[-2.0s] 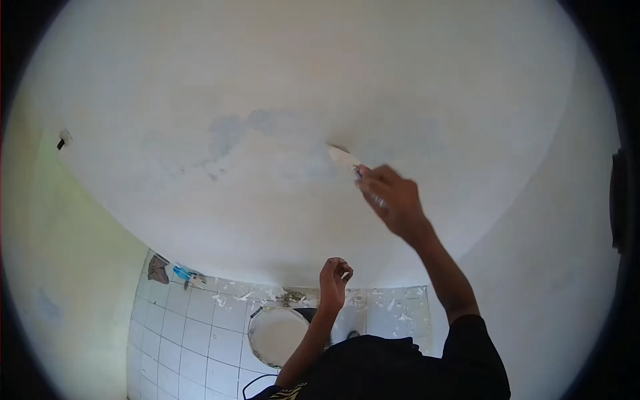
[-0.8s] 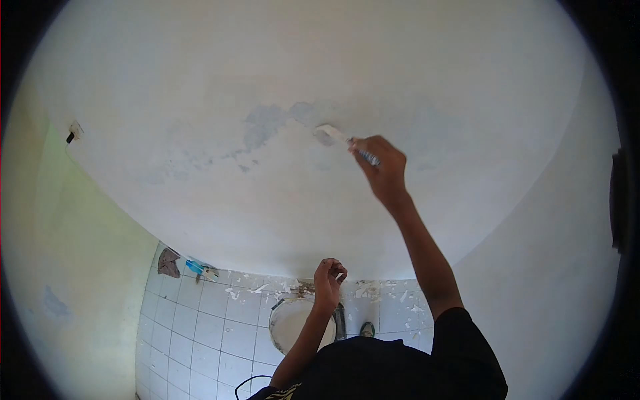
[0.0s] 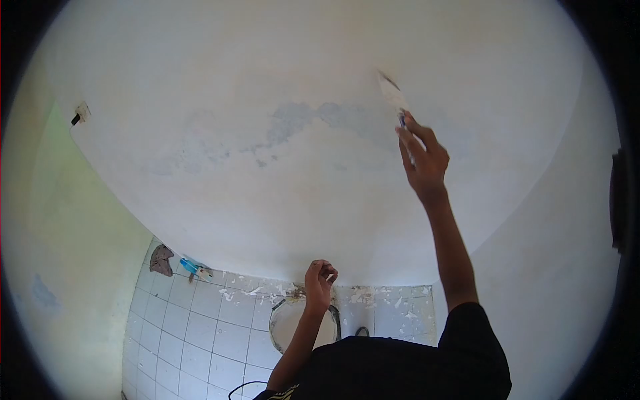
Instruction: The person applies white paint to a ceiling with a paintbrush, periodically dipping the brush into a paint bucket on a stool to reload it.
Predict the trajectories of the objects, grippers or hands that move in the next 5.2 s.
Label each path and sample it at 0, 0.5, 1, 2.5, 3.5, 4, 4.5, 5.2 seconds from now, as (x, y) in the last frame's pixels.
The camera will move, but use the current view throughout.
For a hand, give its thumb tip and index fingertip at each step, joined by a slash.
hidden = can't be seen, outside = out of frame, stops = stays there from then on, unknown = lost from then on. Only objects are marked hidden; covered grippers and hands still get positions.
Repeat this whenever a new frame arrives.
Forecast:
paint-covered paintbrush with blue and white handle: (399, 104) (419, 126) (436, 125) (347, 230) (296, 335) (297, 333) stops
right hand: (399, 134)/(399, 128) (422, 147)/(422, 143) (444, 139)/(445, 130) (370, 234)/(370, 231) (296, 332)/(296, 332) (298, 331)/(302, 334) (304, 332)/(307, 335) (298, 333)/(301, 333)

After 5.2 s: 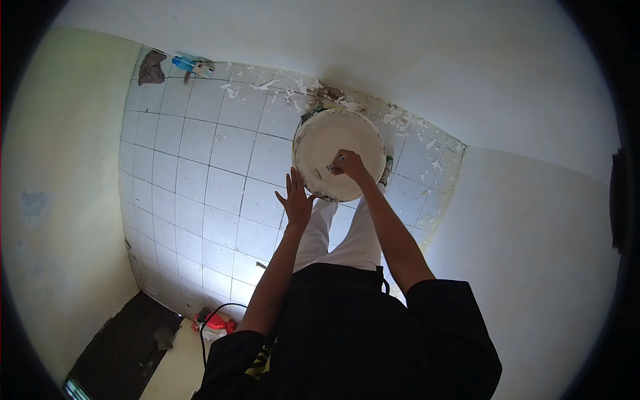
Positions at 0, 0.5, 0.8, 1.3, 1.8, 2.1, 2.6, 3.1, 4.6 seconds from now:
right hand: (333, 162)/(335, 162) (333, 171)/(337, 162) (337, 160)/(344, 161) (345, 162)/(347, 167) (340, 163)/(341, 166) (344, 169)/(347, 166) (345, 160)/(344, 163) (339, 163)/(339, 158) unknown

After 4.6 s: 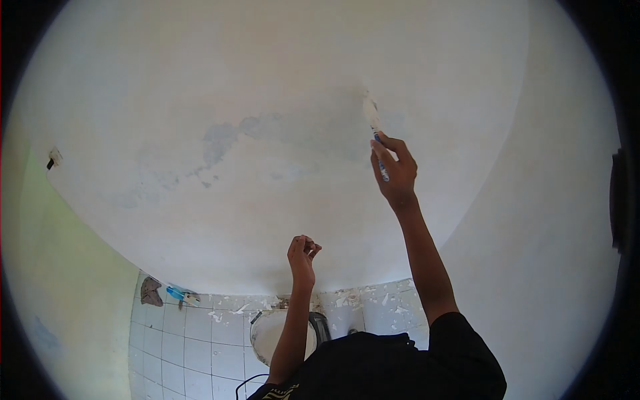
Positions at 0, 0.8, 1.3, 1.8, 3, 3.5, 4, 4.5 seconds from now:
paint-covered paintbrush with blue and white handle: (374, 124) (356, 131) (329, 151) (341, 105) (384, 93) (349, 114) (332, 151) (361, 139)
left hand: (302, 236)/(308, 242) (315, 226)/(319, 232) (319, 227)/(323, 232) (317, 226)/(322, 231) (322, 227)/(328, 232) (328, 224)/(333, 230) stops
right hand: (375, 150)/(375, 141) (363, 149)/(362, 141) (334, 174)/(331, 166) (342, 131)/(341, 123) (384, 115)/(381, 105) (357, 129)/(353, 122) (340, 168)/(335, 159) (365, 162)/(362, 154)

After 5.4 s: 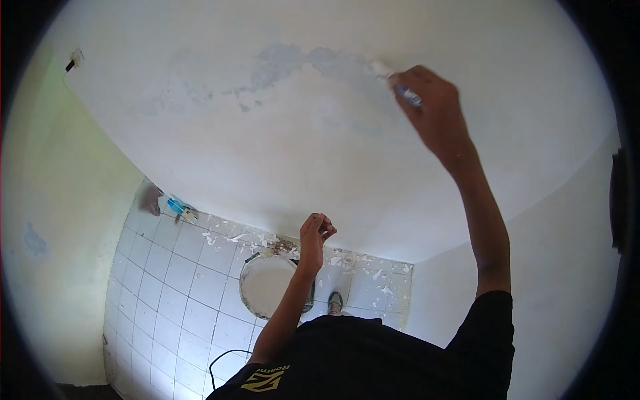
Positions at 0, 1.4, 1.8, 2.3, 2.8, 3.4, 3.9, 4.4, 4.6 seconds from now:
paint-covered paintbrush with blue and white handle: (391, 79) (358, 52) (355, 72) (349, 87) (349, 103) (400, 73) (357, 118) (310, 123) (347, 42)
left hand: (321, 215)/(324, 223) (293, 217)/(296, 224) (288, 217)/(291, 223) (287, 216)/(291, 224) (286, 217)/(290, 223) (294, 220)/(298, 226) (292, 217)/(295, 225) (285, 219)/(289, 226) (274, 221)/(276, 226)
right hand: (396, 98)/(393, 86) (361, 81)/(351, 74) (360, 102)/(349, 91) (354, 106)/(350, 101) (352, 126)/(346, 116) (401, 91)/(399, 79) (360, 135)/(357, 127) (312, 143)/(312, 138) (354, 62)/(349, 47)

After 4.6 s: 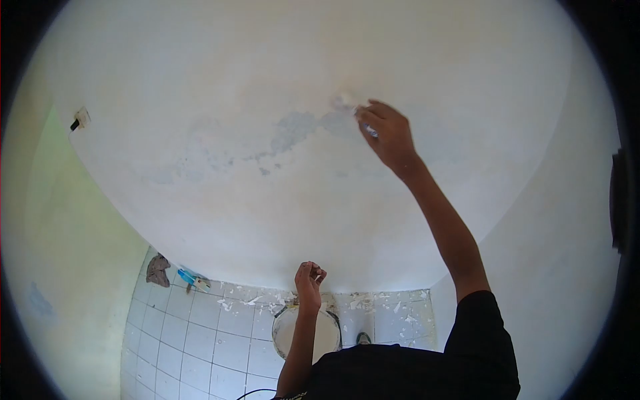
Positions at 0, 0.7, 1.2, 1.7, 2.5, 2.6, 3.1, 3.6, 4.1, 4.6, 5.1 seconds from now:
paint-covered paintbrush with blue and white handle: (356, 110) (344, 111) (329, 140) (341, 166) (321, 122) (332, 137) (336, 106) (364, 97) (358, 157) (352, 180) (343, 140)
left hand: (309, 264)/(313, 268) (303, 259)/(308, 264) (300, 260)/(305, 265) (289, 264)/(295, 268) (319, 262)/(324, 268) (319, 264)/(324, 269) (319, 263)/(323, 269) (320, 266)/(323, 270) (327, 265)/(332, 269) (326, 267)/(330, 273) (322, 265)/(327, 270)
right hand: (363, 124)/(359, 114) (357, 127)/(354, 127) (342, 148)/(338, 147) (354, 171)/(352, 172) (332, 145)/(328, 144) (341, 165)/(339, 163) (334, 125)/(329, 126) (367, 118)/(363, 116) (359, 175)/(354, 170) (357, 198)/(348, 199) (356, 164)/(359, 163)

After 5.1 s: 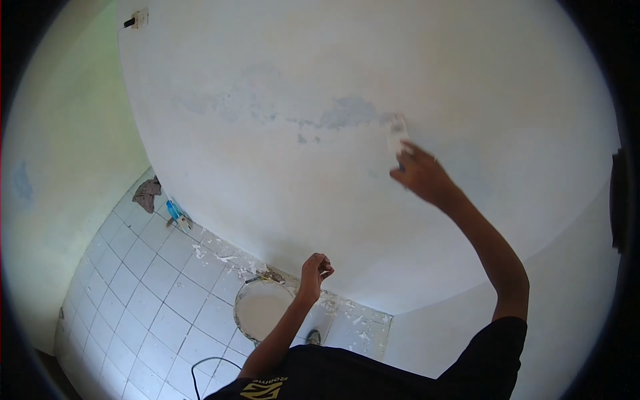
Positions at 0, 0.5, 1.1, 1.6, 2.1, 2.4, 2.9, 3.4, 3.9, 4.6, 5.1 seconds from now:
paint-covered paintbrush with blue and white handle: (399, 146) (384, 120) (373, 101) (374, 99) (412, 111) (381, 148) (388, 144) (416, 144) (422, 118) (384, 138) (335, 256)
left hand: (322, 255)/(324, 262) (308, 246)/(310, 252) (316, 235)/(320, 242) (324, 194)/(331, 195) (342, 182)/(348, 160) (346, 208)/(350, 195) (340, 234)/(344, 224) (332, 239)/(334, 231) (316, 248)/(324, 244) (293, 263)/(303, 261) (287, 280)/(295, 283)
right hand: (400, 174)/(404, 174) (389, 149)/(389, 148) (382, 124)/(378, 121) (383, 133)/(382, 134) (409, 137)/(410, 134) (370, 170)/(374, 168) (374, 162)/(378, 161) (402, 161)/(410, 155) (414, 136)/(416, 127) (376, 159)/(374, 152) (343, 271)/(345, 268)

